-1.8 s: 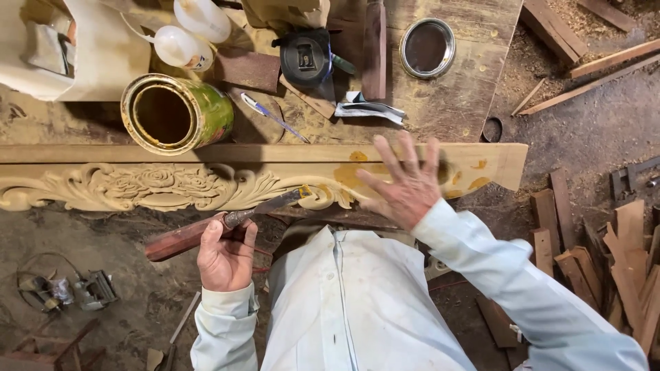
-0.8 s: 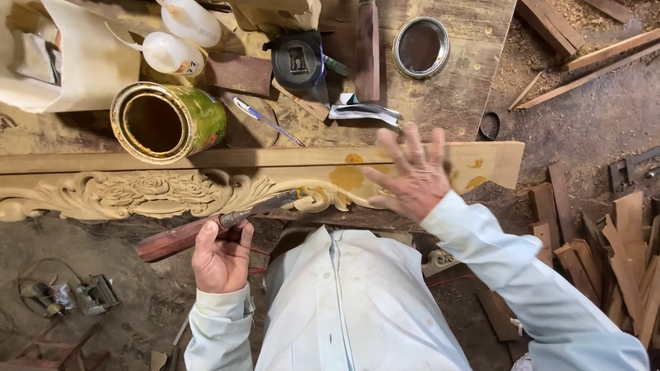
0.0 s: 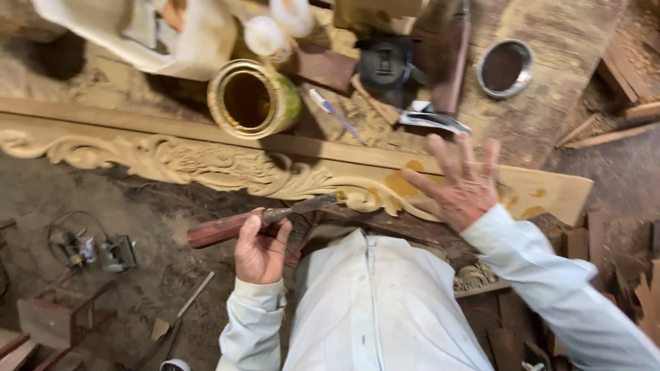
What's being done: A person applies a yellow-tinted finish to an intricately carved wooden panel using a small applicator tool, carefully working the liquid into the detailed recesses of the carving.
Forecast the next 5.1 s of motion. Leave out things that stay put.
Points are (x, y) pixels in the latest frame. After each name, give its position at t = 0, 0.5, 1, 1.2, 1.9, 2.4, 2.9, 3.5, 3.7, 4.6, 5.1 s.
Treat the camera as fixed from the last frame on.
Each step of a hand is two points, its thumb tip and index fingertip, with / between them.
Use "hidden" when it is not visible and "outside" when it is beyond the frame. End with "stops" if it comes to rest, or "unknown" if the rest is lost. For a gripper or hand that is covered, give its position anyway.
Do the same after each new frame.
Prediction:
chisel with reddish wooden handle: (264, 216) (248, 229) (236, 235) (236, 233) (224, 230) (226, 233) (228, 232) (110, 209) (198, 157) (214, 143) (212, 144)
left hand: (254, 219)/(261, 209) (238, 233)/(243, 224) (228, 239)/(232, 230) (230, 234)/(234, 227) (214, 231)/(219, 228) (216, 235)/(223, 229) (217, 236)/(223, 227) (132, 199)/(137, 183) (201, 137)/(195, 115) (214, 120)/(219, 105) (214, 113)/(216, 102)
right hand: (410, 202)/(401, 173) (336, 214)/(326, 178) (297, 229)/(282, 198) (298, 224)/(279, 200) (314, 204)/(306, 181) (322, 192)/(320, 163) (305, 202)/(308, 173) (309, 197)/(301, 174) (294, 188)/(283, 170) (275, 175)/(269, 158) (275, 173)/(273, 163)

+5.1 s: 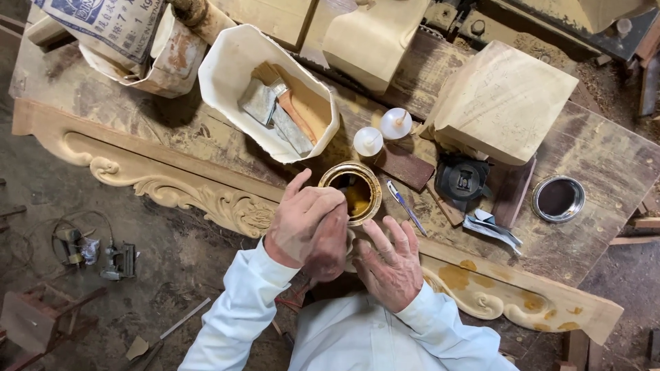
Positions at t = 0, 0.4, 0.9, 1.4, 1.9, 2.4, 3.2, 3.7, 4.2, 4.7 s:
chisel with reddish wooden handle: (331, 235) (336, 235) (261, 228) (268, 245) (262, 246) (259, 285) (278, 322) (275, 322) (272, 325) (272, 328)
left hand: (338, 209)/(342, 201) (337, 206)/(347, 201) (259, 228)/(251, 220) (260, 243)/(262, 245) (256, 244)/(258, 243) (243, 283)/(252, 281) (261, 323)/(269, 316) (259, 326)/(267, 316) (256, 330)/(265, 320) (255, 332)/(265, 319)
right hand: (357, 254)/(358, 246) (352, 255)/(356, 247) (358, 264)/(358, 254) (368, 267)/(353, 247) (362, 272)/(338, 257) (417, 263)/(391, 252) (392, 253)/(387, 249) (391, 265)/(382, 252) (393, 266)/(365, 243) (363, 269)/(362, 245)

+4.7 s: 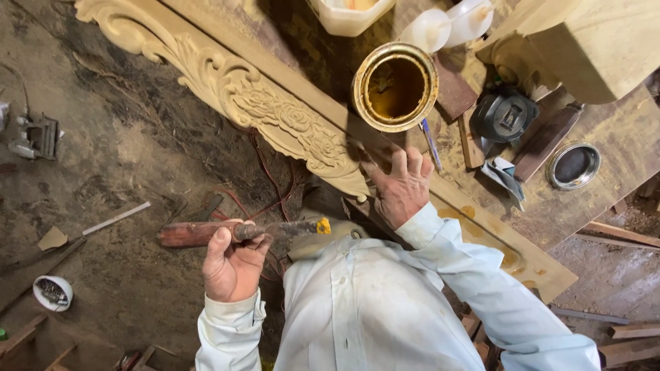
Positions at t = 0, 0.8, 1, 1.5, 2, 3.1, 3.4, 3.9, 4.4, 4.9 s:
chisel with reddish wooden handle: (243, 232) (243, 225) (243, 224) (241, 226) (236, 223) (233, 222) (176, 172) (101, 111) (127, 119) (133, 132)
left hand: (223, 232)/(237, 221) (224, 227)/(230, 223) (224, 225)/(232, 220) (221, 228)/(229, 219) (215, 225)/(228, 213) (212, 221)/(227, 211) (157, 172)/(167, 167) (80, 106)/(94, 97) (114, 115)/(124, 111) (114, 128)/(122, 131)
right hand: (358, 192)/(366, 165) (364, 178)/(366, 165) (366, 182)/(364, 160) (362, 167)/(340, 139) (370, 171)/(345, 141) (366, 166)/(346, 137) (304, 173)/(285, 123) (230, 107)/(230, 65) (213, 118)/(185, 104) (301, 120)/(280, 74)

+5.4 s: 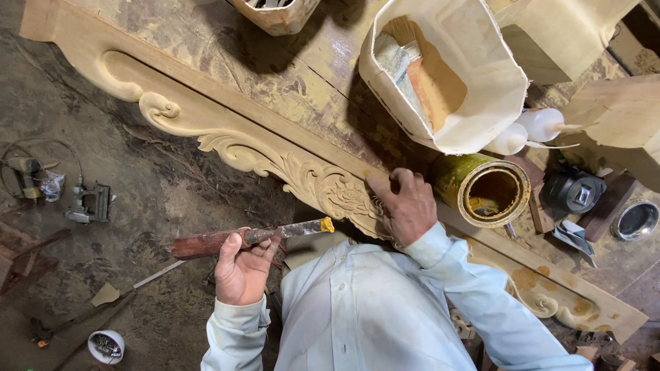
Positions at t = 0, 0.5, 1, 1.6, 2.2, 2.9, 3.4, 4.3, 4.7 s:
chisel with reddish wooden handle: (253, 237) (253, 241) (236, 226) (222, 226) (226, 217) (223, 218) (223, 218) (217, 219) (216, 221)
left hand: (237, 237)/(248, 235) (236, 241)/(246, 241) (220, 225)/(233, 225) (206, 224)/(217, 224) (211, 216)/(224, 208) (209, 217)/(219, 211) (207, 218)/(218, 214) (199, 219)/(214, 214) (198, 221)/(210, 219)
right hand: (389, 199)/(371, 174) (392, 201)/(370, 172) (397, 206)/(371, 177) (375, 186)/(339, 151) (345, 181)/(331, 151) (323, 192)/(302, 198) (360, 178)/(333, 152) (354, 180)/(329, 152) (338, 177)/(314, 150)

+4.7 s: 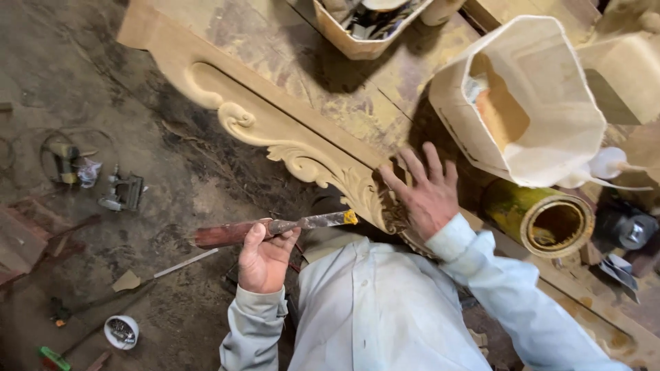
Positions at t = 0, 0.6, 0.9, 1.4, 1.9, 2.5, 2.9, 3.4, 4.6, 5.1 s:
chisel with reddish wooden handle: (275, 227) (254, 226) (252, 220) (264, 218) (267, 223) (262, 218) (254, 217) (252, 216) (240, 208) (238, 210)
left hand: (259, 226)/(270, 224) (241, 225)/(248, 222) (240, 219)/(247, 217) (251, 216)/(258, 217) (254, 218)/(265, 218) (247, 214)/(258, 216) (240, 214)/(250, 215) (238, 214)/(246, 216) (221, 205)/(236, 207) (218, 207)/(232, 205)
right hand: (400, 195)/(379, 168) (353, 204)/(325, 188) (331, 226)/(316, 202) (350, 203)/(323, 195) (363, 180)/(335, 161) (374, 155)/(323, 133) (346, 158)/(332, 132) (350, 163)/(329, 142) (351, 161)/(335, 133) (352, 142)/(327, 123)

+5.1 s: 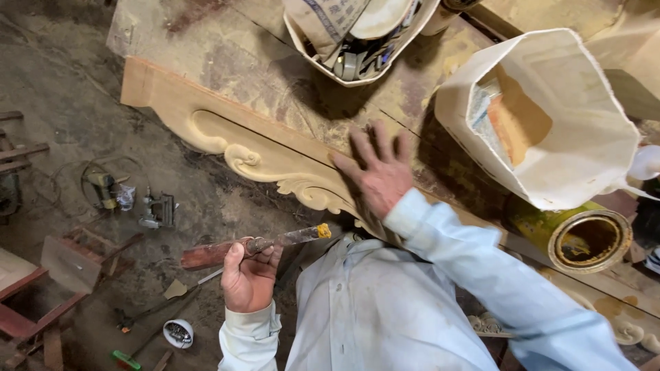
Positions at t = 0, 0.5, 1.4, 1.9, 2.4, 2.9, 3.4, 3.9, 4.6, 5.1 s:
chisel with reddish wooden handle: (256, 245) (260, 250) (317, 265) (352, 254) (395, 256) (409, 256) (405, 239) (404, 232) (421, 235) (422, 233)
left hand: (237, 246)/(249, 242) (240, 252)/(256, 252) (300, 264)/(316, 265) (340, 249)/(350, 253) (387, 248)/(392, 257) (400, 247)/(410, 253) (400, 228)/(403, 236) (402, 222)/(405, 224) (423, 224)/(422, 225) (425, 221)/(422, 220)
right hand: (358, 167)/(330, 153) (383, 220)/(362, 205) (526, 303)/(516, 290) (579, 333)/(584, 322) (553, 329)/(575, 315) (523, 302)/(546, 276) (546, 300)/(548, 283) (534, 314)/(579, 300) (536, 297)/(547, 279) (534, 298)/(541, 276)

